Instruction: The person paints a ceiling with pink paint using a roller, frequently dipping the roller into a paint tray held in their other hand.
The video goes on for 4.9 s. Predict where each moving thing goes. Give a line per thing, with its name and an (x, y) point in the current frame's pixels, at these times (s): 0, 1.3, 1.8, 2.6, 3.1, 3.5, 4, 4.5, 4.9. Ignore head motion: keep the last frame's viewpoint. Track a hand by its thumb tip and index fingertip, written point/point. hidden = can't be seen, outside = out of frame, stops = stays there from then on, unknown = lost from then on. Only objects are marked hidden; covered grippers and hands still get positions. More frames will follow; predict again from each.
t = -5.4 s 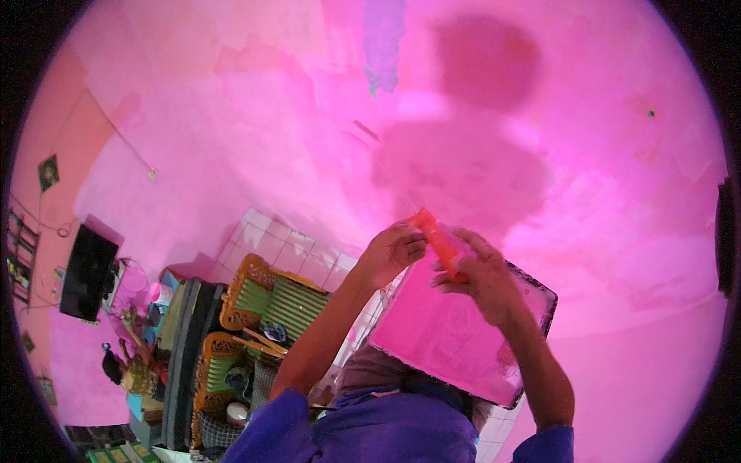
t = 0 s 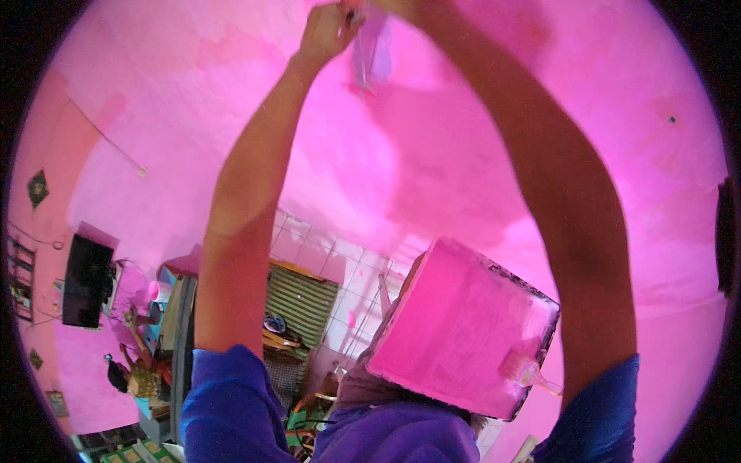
long paint roller with orange handle: (361, 41) (365, 39) (355, 61) (473, 157) (457, 199) (458, 198) (460, 185) (459, 127) (435, 104)
left hand: (362, 14)/(349, 16) (376, 18)/(361, 18) (365, 63)/(354, 62) (477, 169)/(490, 159) (510, 262)/(522, 254) (357, 262)/(346, 245) (302, 355)/(298, 348) (314, 369)/(308, 365) (314, 371)/(309, 368)
right hand: outside outside (361, 26)/(381, 14) (591, 235)/(594, 219) (549, 308)/(560, 293) (549, 315)/(557, 306) (544, 273)/(554, 270) (529, 199)/(542, 202) (502, 167)/(517, 169)

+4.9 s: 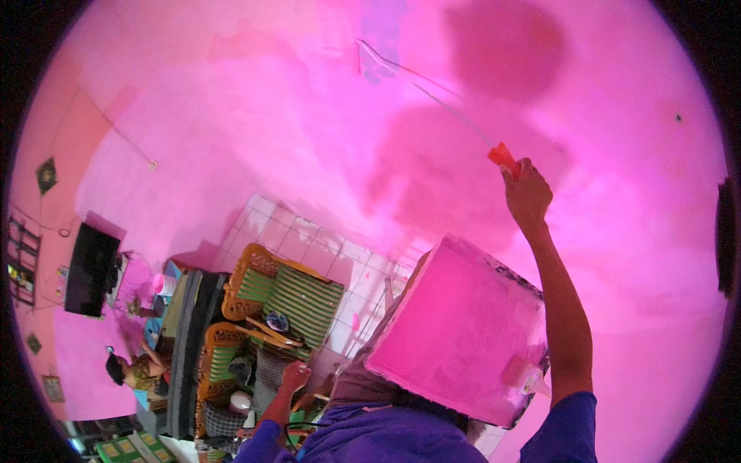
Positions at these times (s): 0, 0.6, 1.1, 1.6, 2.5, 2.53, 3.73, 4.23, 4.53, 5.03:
long paint roller with orange handle: (440, 103) (414, 95) (443, 109) (464, 120) (438, 125) (446, 129) (522, 194) (519, 193) (518, 208) (495, 223)
left hand: (309, 370)/(304, 367) (300, 357)/(298, 357) (301, 378)/(299, 375) (294, 385)/(293, 386) (295, 350)/(296, 351) (299, 352)/(299, 353) (320, 294)/(320, 292) (395, 215)/(395, 208) (410, 148)/(411, 146) (434, 96)/(427, 97)
right hand: (505, 169)/(521, 171) (477, 157)/(493, 155) (506, 175)/(520, 177) (521, 200)/(534, 201) (493, 190)/(507, 185) (503, 195)/(517, 190) (570, 285)/(575, 286) (571, 324)/(566, 330) (566, 348)/(554, 360) (547, 371)/(533, 383)

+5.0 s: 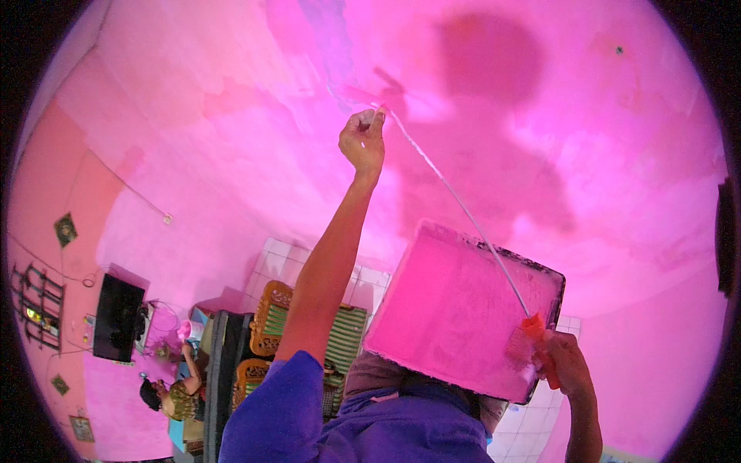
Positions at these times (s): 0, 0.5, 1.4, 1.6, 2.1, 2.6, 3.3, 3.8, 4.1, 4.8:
long paint roller with orange handle: (459, 203) (441, 218) (428, 225) (430, 223) (469, 227) (634, 273) (588, 337) (608, 320) (603, 309) (628, 325)
left hand: (380, 112)/(375, 114) (356, 116)/(353, 126) (338, 138)/(339, 139) (343, 152)/(346, 154) (369, 184)/(366, 183) (334, 260)/(348, 270) (350, 242)/(360, 255) (354, 238)/(365, 251) (357, 235)/(363, 251) (357, 237)/(360, 256)
right hand: (547, 333)/(537, 350) (537, 335)/(529, 357) (525, 344)/(512, 344) (523, 345)/(511, 342) (534, 366)/(531, 376) unknown

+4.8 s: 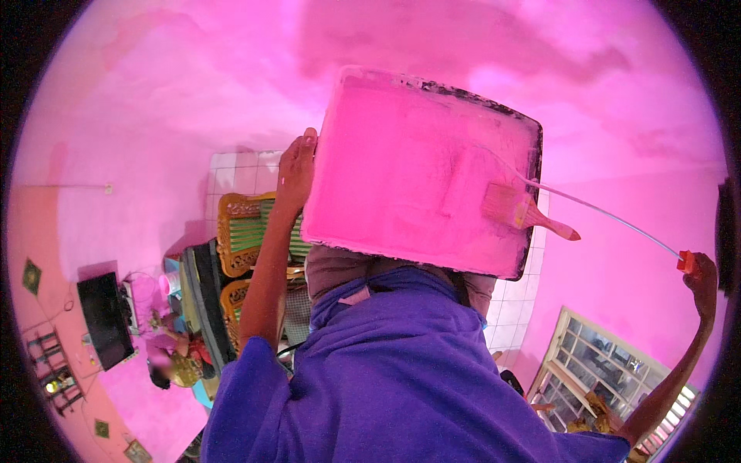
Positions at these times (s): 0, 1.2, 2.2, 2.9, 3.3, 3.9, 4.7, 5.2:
long paint roller with orange handle: (582, 201) (529, 31) (210, 124) (203, 87) (189, 84) (193, 85) (217, 100) (181, 88)
left hand: (308, 135)/(314, 152) (383, 154)/(392, 155) (236, 179)/(229, 180) (212, 141)/(208, 145) (195, 134)/(192, 139) (200, 140)/(196, 144) (218, 149)/(212, 151) (176, 137)/(172, 142)
right hand: (686, 272)/(688, 254) (602, 225)/(592, 215) (329, 299)/(326, 262) (505, 310)/(514, 280) (493, 299)/(500, 279) (487, 288)/(493, 266) (484, 274)/(488, 257) (482, 271)/(485, 260)

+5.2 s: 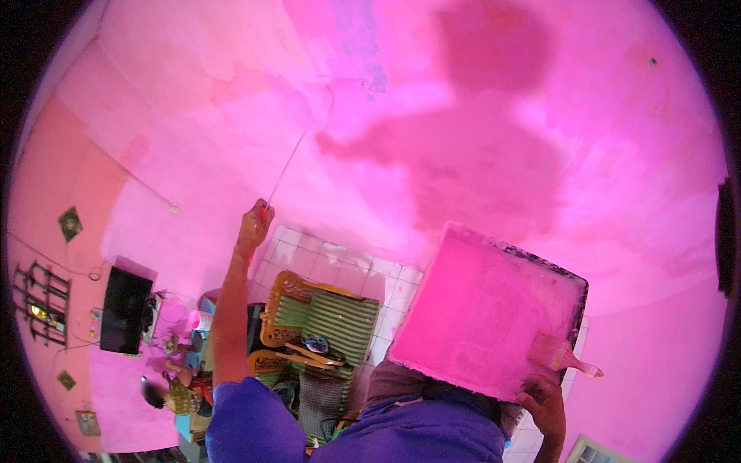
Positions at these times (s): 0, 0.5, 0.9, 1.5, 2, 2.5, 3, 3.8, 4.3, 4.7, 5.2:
long paint roller with orange handle: (287, 164) (266, 121) (278, 140) (294, 169) (267, 136) (236, 64) (246, 76) (226, 37) (222, 16) (220, 30) (272, 119)
left hand: (272, 208)/(266, 211) (258, 174)/(256, 183) (266, 190)/(263, 195) (278, 217)/(273, 216) (248, 186)/(242, 191) (227, 117)/(226, 128) (238, 130)/(230, 132) (220, 97)/(208, 105) (220, 69)/(207, 79) (213, 88)/(201, 96) (264, 171)/(254, 175)
right hand: (519, 397)/(523, 388) (518, 394)/(522, 384) (520, 394)/(526, 384) (519, 391)/(524, 381) (518, 387)/(522, 374) (519, 381)/(523, 369) (522, 375)/(525, 360) (528, 368)/(530, 352) (516, 368)/(520, 351) (522, 371)/(526, 356) (514, 377)/(519, 361)

